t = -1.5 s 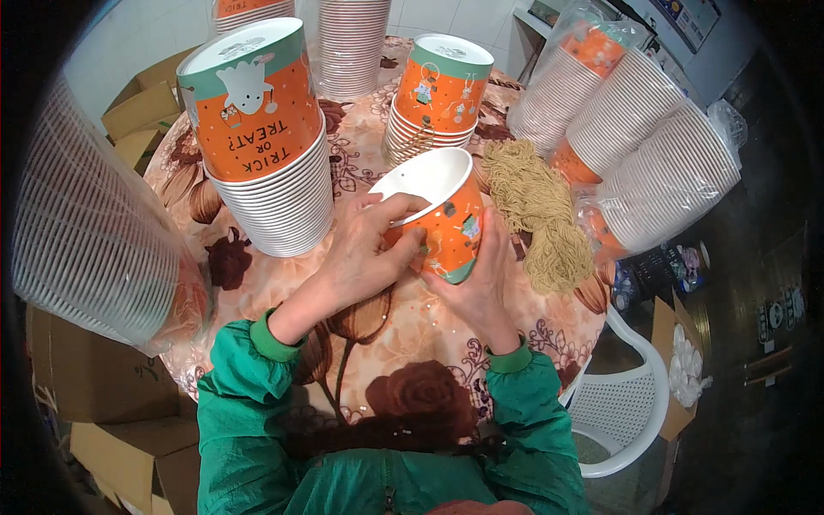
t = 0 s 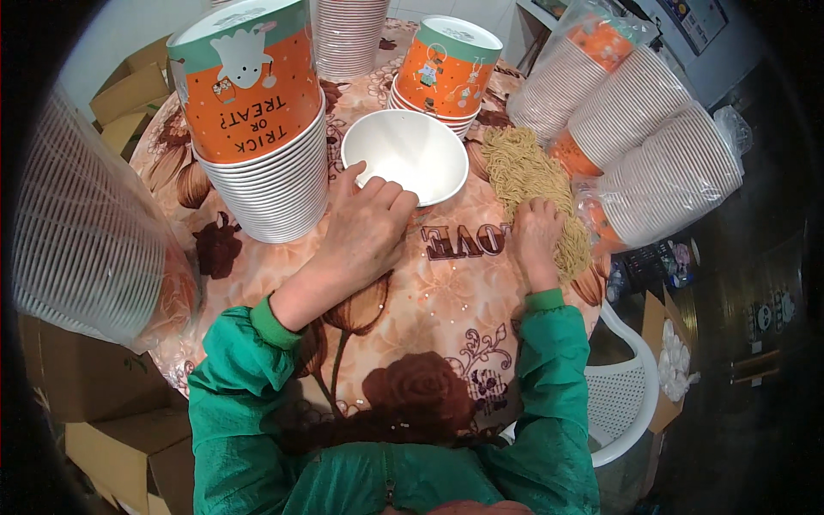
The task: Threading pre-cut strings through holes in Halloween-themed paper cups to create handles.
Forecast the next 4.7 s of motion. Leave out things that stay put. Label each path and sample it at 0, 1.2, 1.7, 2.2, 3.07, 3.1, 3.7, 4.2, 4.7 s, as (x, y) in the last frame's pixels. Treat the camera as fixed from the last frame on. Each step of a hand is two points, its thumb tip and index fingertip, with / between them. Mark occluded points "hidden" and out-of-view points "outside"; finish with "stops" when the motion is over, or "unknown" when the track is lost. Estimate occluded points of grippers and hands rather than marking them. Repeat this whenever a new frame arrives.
piece of tan string: hidden (477, 236) (453, 267) (461, 253) (419, 248) (418, 248) (424, 267) (425, 259) (426, 259)
left hand: (401, 219)/(406, 210) (427, 260)/(450, 237) (440, 271)/(441, 267) (408, 238)/(403, 238) (394, 231)/(390, 223) (395, 232)/(392, 224) (387, 221)/(387, 208) (391, 214)/(401, 197) (393, 218)/(411, 197)
right hand: (519, 219)/(525, 207) (466, 252)/(467, 249) (468, 270)/(470, 266) (515, 265)/(517, 258) (416, 245)/(415, 243) (414, 245)/(413, 243) (417, 238)/(414, 244) (428, 219)/(423, 223) (431, 220)/(424, 223)

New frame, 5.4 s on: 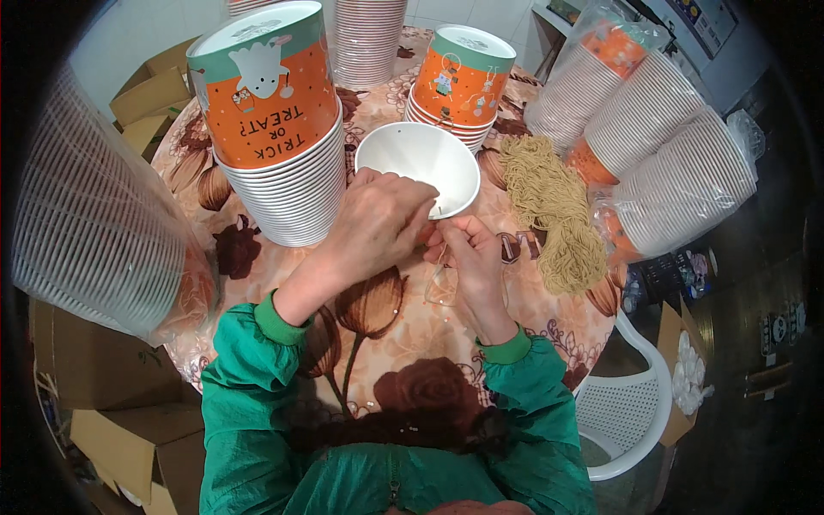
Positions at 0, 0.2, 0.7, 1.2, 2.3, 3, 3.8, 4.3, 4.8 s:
piece of tan string: (440, 267) (443, 265) (443, 262) (438, 239) (439, 243) (420, 227) (430, 238) (427, 233) (425, 232)
left hand: (426, 210)/(432, 198) (429, 192)/(430, 187) (435, 210)/(427, 211) (424, 197)/(415, 195) (403, 211)/(392, 193) (419, 235)/(410, 228) (409, 219)/(412, 220) (421, 234)/(423, 230) (423, 233)/(422, 228)
right hand: (446, 221)/(437, 225) (448, 219)/(440, 225) (447, 217)/(439, 227) (440, 229)/(426, 235) (436, 242)/(426, 237) (409, 245)/(405, 239) (444, 237)/(442, 230) (438, 237)/(435, 230) (434, 236)/(433, 235)

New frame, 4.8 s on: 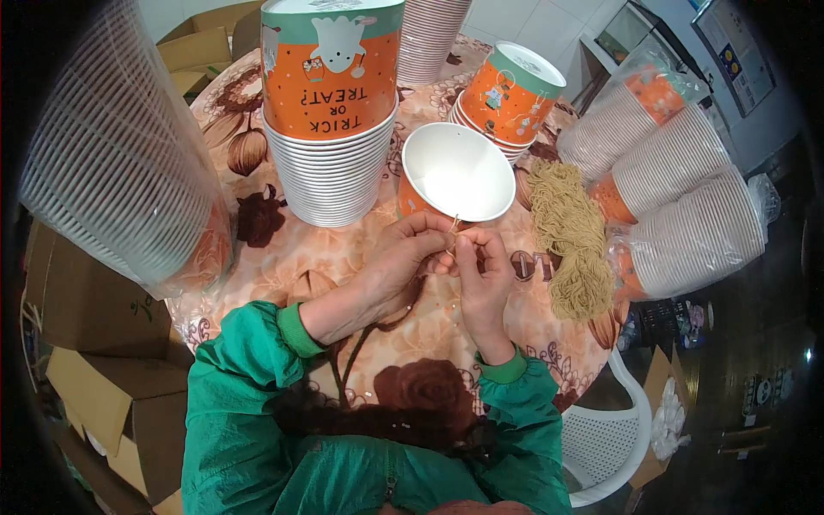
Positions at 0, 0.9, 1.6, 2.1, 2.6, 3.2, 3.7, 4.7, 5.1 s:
left hand: (451, 236)/(451, 231) (441, 233)/(435, 234) (432, 239)/(429, 231) (439, 235)/(441, 228) (437, 236)/(440, 236) (442, 243)/(445, 240) (447, 245)/(449, 242) (461, 229)/(454, 234) (452, 220)/(450, 230)

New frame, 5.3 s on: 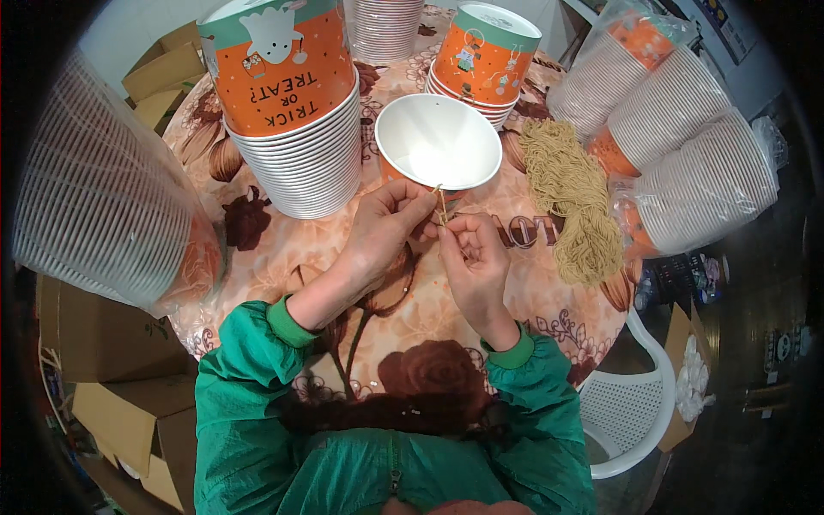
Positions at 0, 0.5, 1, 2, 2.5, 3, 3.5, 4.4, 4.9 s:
left hand: (432, 191)/(435, 201) (426, 189)/(431, 200) (430, 191)/(433, 202) (426, 202)/(430, 208) (426, 199)/(427, 207) (426, 206)/(429, 210) (428, 200)/(428, 203) (434, 212)/(437, 216) (433, 206)/(437, 207)
right hand: (443, 233)/(450, 229) (444, 234)/(452, 221) (446, 229)/(452, 213) (447, 231)/(448, 223) (443, 234)/(444, 233) (463, 209)/(437, 218) (447, 211)/(434, 217) (441, 231)/(428, 238) (442, 231)/(429, 235)

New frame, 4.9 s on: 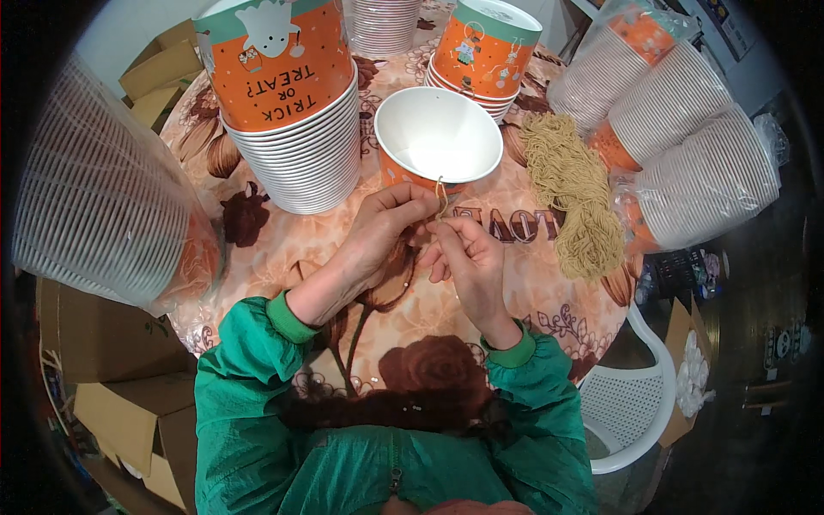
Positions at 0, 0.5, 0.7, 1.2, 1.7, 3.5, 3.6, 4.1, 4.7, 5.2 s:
orange Halloween paper cup: (436, 148) (436, 148) (436, 148) (436, 148) (436, 148) (441, 152) (441, 152) (439, 150) (443, 152) (451, 164)
piece of tan string: (440, 212) (439, 214) (436, 216) (432, 222) (436, 228) (419, 242) (419, 241) (415, 233) (411, 239) (426, 244)
left hand: (433, 200)/(437, 201) (433, 198)/(436, 200) (430, 198)/(432, 200) (427, 198)/(430, 201) (423, 197)/(429, 202) (432, 199)/(431, 201) (430, 195)/(431, 196) (425, 185)/(424, 188) (422, 199)/(418, 189) (435, 210)/(435, 186)
right hand: (442, 225)/(429, 229) (446, 227)/(429, 230) (442, 229)/(425, 231) (438, 237)/(422, 241) (430, 257)/(423, 246) (413, 295)/(416, 292) (412, 296)/(415, 290) (410, 294)/(415, 289) (406, 294)/(414, 290) (433, 265)/(434, 254)

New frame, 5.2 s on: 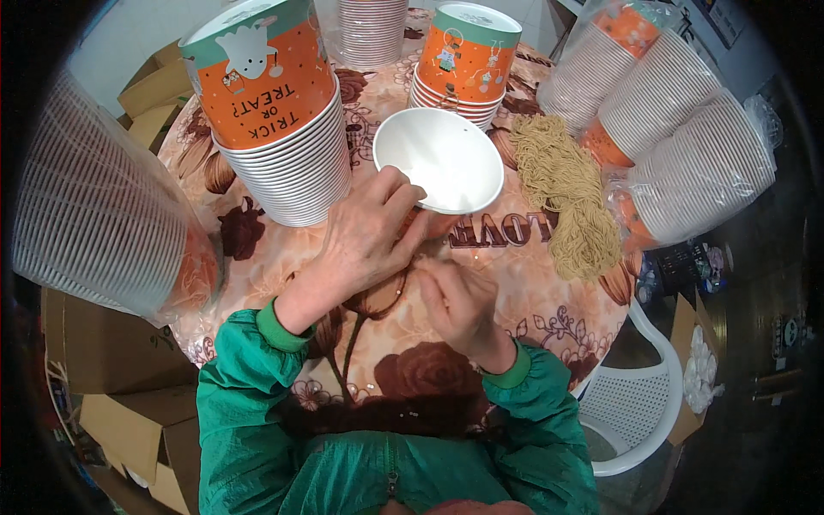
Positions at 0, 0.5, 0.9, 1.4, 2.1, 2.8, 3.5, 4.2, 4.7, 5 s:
orange Halloween paper cup: (436, 171) (446, 193) (438, 198) (445, 195) (449, 188) (417, 166) stops
piece of tan string: (415, 251) (465, 232) (442, 222) (454, 204) (473, 178) (467, 163) (480, 164) stops
left hand: (422, 218)/(420, 194) (422, 226)/(395, 215) (398, 176)/(390, 170) (453, 267)/(431, 256) (448, 265)/(450, 242) (426, 235)/(430, 206) (442, 264)/(424, 273) (422, 255)/(423, 244) (414, 238)/(407, 236) (398, 206)/(406, 186)
right hand: (422, 272)/(423, 261) (502, 230)/(505, 216) (491, 230)/(490, 236) (489, 233)/(493, 239) (498, 226)/(490, 219) (525, 236)/(523, 199) (527, 229)/(526, 199) (446, 265)/(444, 235) (441, 260)/(444, 253) (445, 249)/(444, 252)

